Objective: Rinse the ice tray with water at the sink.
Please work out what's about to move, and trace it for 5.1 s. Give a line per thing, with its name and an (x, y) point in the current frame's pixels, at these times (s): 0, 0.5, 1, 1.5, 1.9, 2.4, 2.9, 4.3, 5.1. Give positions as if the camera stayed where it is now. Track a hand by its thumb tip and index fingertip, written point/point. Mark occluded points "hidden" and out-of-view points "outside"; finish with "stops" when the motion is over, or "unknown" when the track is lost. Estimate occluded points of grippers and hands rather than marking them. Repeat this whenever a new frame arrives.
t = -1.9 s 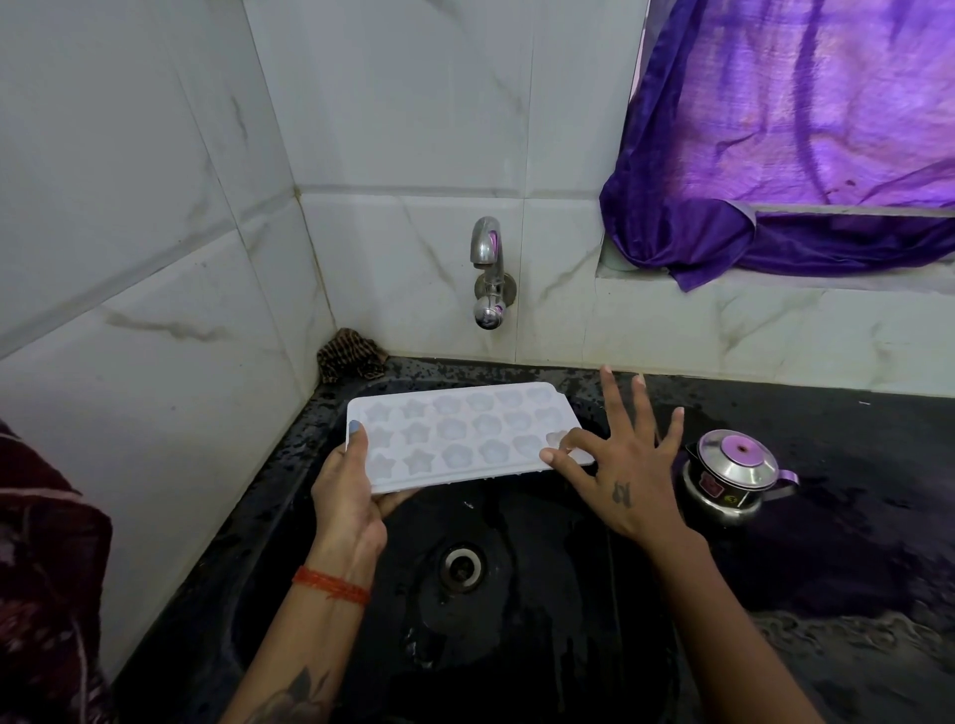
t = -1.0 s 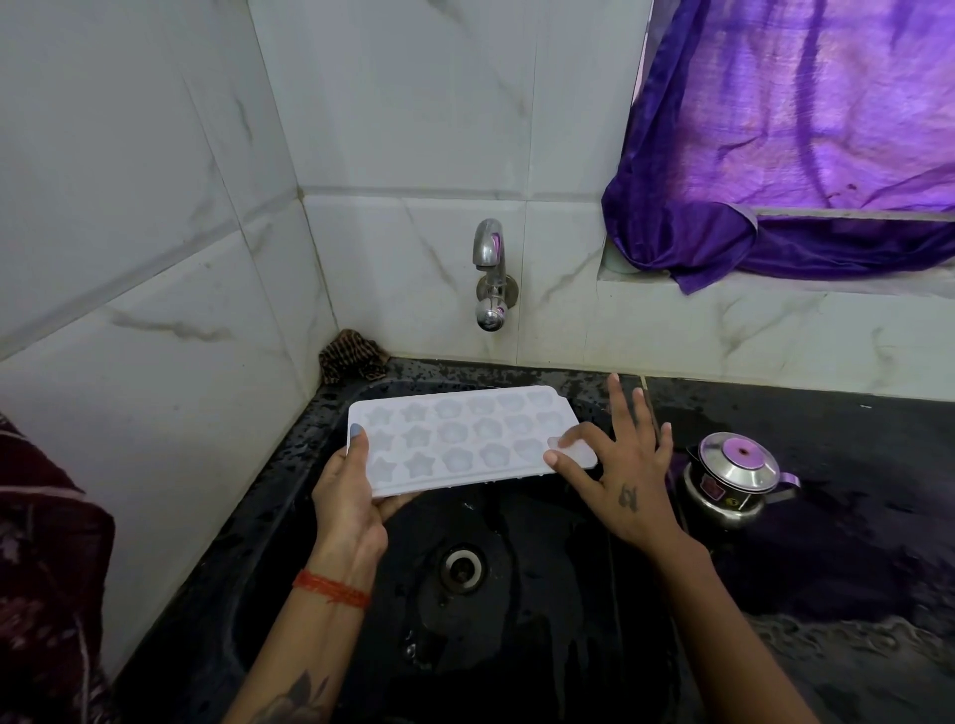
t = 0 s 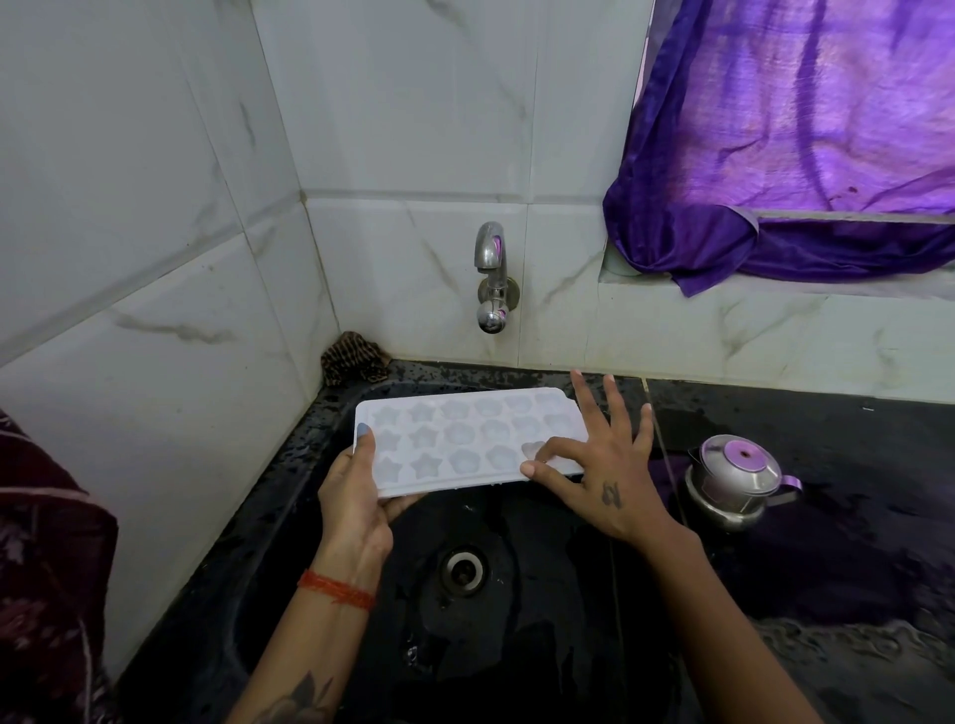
right hand: (524, 462)/(533, 466) (529, 462)/(516, 452) (524, 465)/(536, 468) (523, 466)/(521, 469) (523, 468)/(536, 469) (525, 471)/(533, 475) (525, 467)/(525, 462) (502, 467)/(497, 462) (506, 473)/(499, 468)

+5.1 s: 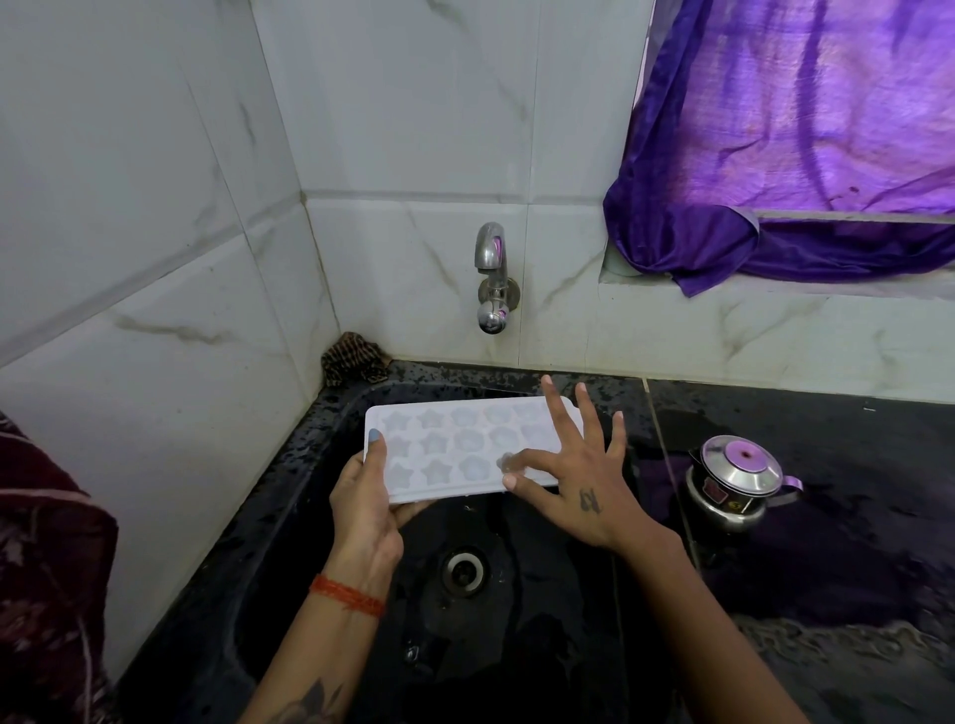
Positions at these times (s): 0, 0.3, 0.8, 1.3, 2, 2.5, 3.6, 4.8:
white ice tray: (486, 448) (487, 450) (491, 448) (494, 447) (495, 450) (494, 452) (502, 452) (506, 457)
left hand: (382, 427)/(397, 437) (381, 430)/(396, 440) (385, 427)/(400, 437) (388, 424)/(403, 434) (389, 427)/(405, 438) (388, 430)/(403, 440) (395, 427)/(412, 436) (398, 432)/(415, 444)
right hand: (506, 474)/(499, 469) (505, 476)/(502, 481) (493, 470)/(487, 461) (477, 473)/(472, 478) (475, 477)/(467, 479) (477, 476)/(472, 479) (450, 477)/(453, 478) (453, 486)/(454, 492)

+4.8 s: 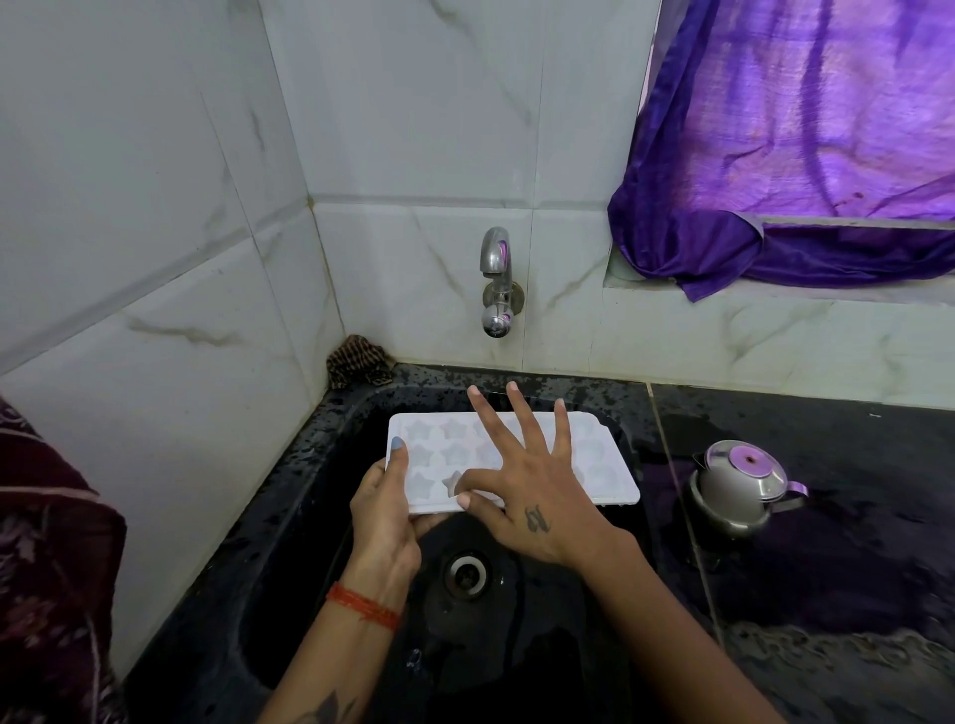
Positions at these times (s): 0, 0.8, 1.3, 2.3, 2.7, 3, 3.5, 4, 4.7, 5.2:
right hand: (457, 488)/(458, 495) (448, 481)/(447, 468) (432, 489)/(413, 483) (429, 492)/(424, 497) (429, 490)/(405, 485) (433, 492)/(419, 494) (439, 494)/(414, 481) (542, 441)/(577, 402) (400, 467)/(392, 420) (478, 501)/(454, 459)

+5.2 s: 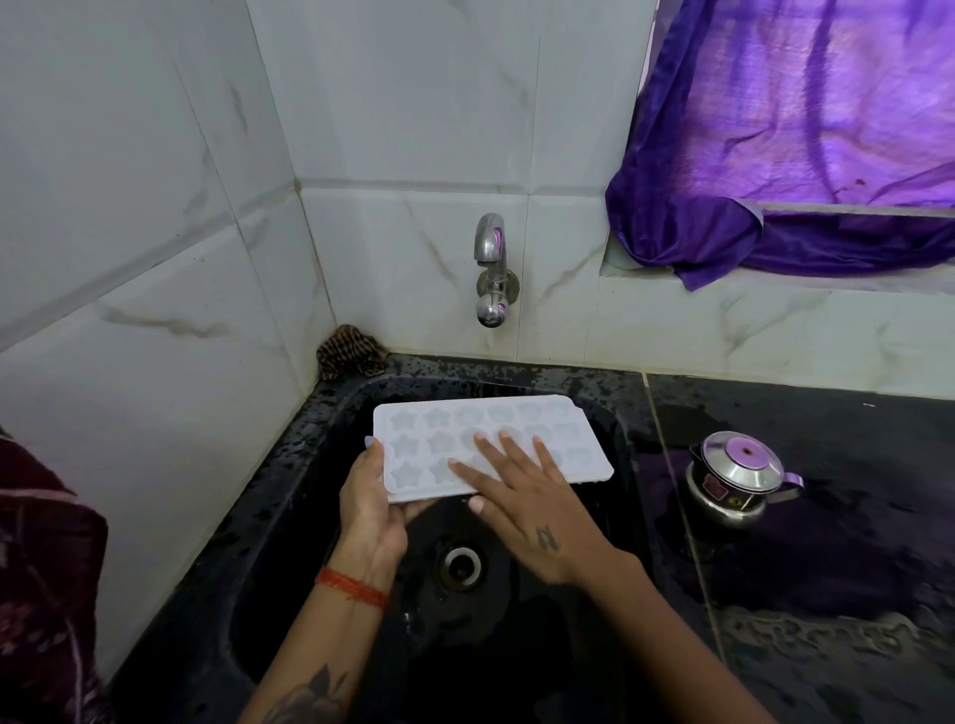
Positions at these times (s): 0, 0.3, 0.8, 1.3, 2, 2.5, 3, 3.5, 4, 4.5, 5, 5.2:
white ice tray: (489, 446) (489, 446) (487, 449) (497, 450) (502, 424) (500, 418) (499, 417) (496, 415) (494, 412) (490, 413) stops
left hand: (380, 429)/(407, 436) (379, 429)/(403, 436) (371, 437)/(402, 441) (405, 469)/(418, 480) (416, 471)/(417, 466) (417, 466)/(417, 463) (417, 466)/(415, 461) (415, 461)/(408, 456) (411, 459)/(407, 448) (405, 454)/(400, 438) stops
right hand: (473, 497)/(448, 453) (549, 458)/(539, 414) (579, 445)/(572, 440) (589, 439)/(586, 429) (593, 404)/(597, 388) (592, 398)/(595, 381) (592, 400)/(594, 384) (591, 402)/(593, 388) (592, 400)/(593, 384) (587, 398)/(587, 386) (587, 395)/(584, 381) (588, 397)/(581, 379)

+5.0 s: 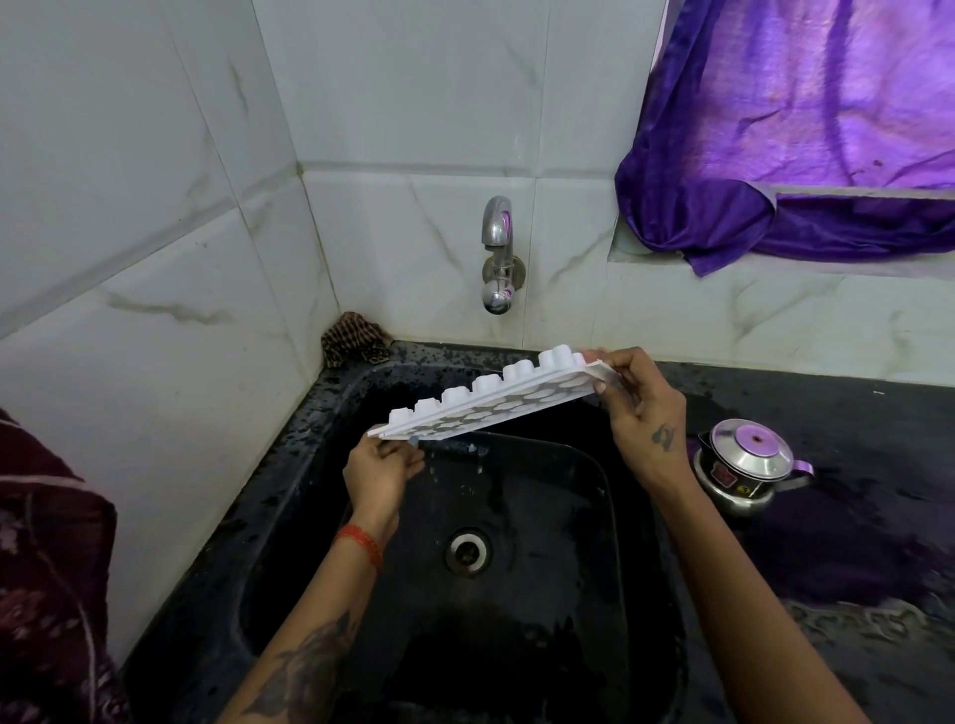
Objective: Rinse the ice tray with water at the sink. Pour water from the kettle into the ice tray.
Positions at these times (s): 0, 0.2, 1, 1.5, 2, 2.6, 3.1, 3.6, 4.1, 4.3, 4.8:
white ice tray: (495, 397) (494, 397) (474, 409) (496, 424) (639, 497) (836, 589) (851, 623) stops
left hand: (412, 438)/(403, 425) (413, 435)/(404, 420) (397, 438)/(389, 425) (410, 454)/(403, 440) (523, 502)/(519, 492) (716, 576)/(710, 561) (741, 610)/(720, 594) (749, 515)/(688, 474) (764, 469)/(709, 440) (764, 470)/(728, 453) (771, 478)/(739, 459)
right hand: (596, 381)/(594, 367) (598, 383)/(591, 365) (571, 402)/(562, 387) (588, 430)/(592, 416) (762, 508)/(759, 497) outside/(954, 602) outside (953, 533)/(950, 524) (782, 450)/(789, 476) (775, 449)/(801, 479) (775, 450)/(799, 482)

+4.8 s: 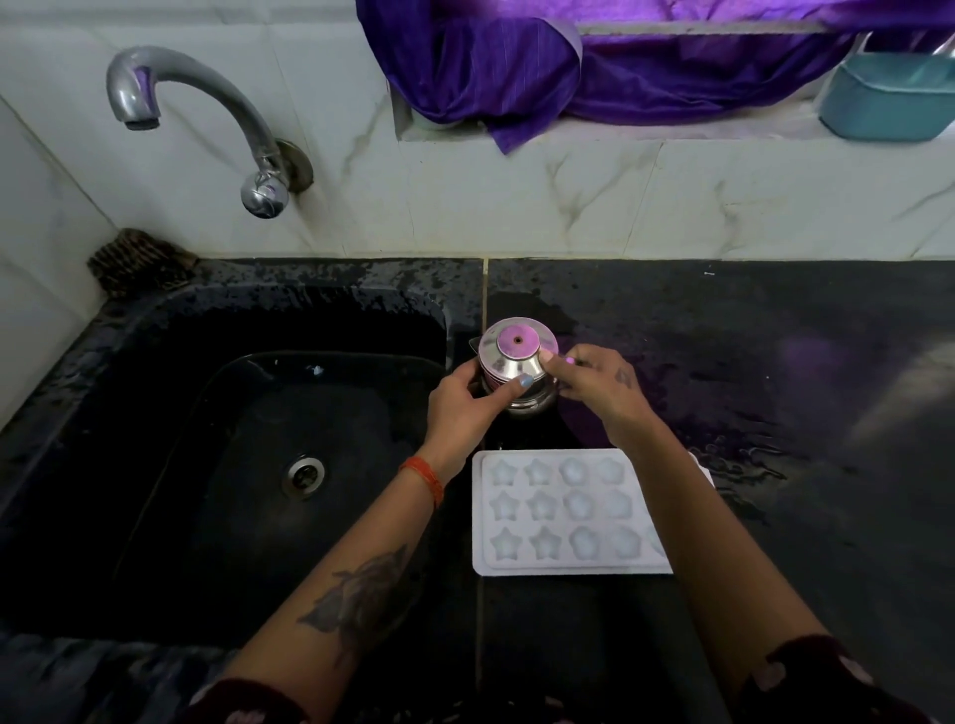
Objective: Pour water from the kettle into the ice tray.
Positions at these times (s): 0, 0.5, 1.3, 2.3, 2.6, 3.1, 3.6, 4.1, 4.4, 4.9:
small steel kettle: (519, 364) (560, 395) (592, 460) (586, 467) (586, 463) (629, 467) (637, 465) (640, 466) (644, 461) (676, 469)
left hand: (529, 380)/(510, 362) (575, 428)/(541, 371) (605, 490)/(583, 462) (596, 493)/(571, 464) (596, 490)/(570, 457) (633, 492)/(617, 464) (646, 494)/(625, 470) (645, 492)/(632, 473) (654, 491)/(628, 461) (679, 496)/(659, 476)
right hand: (537, 350)/(558, 381) (588, 364)/(607, 409) (599, 419)/(637, 455) (577, 420)/(620, 454) (587, 419)/(619, 455) (632, 418)/(669, 459) (629, 416)/(677, 451) (640, 417)/(687, 455) (659, 422)/(688, 458) (684, 422)/(729, 468)

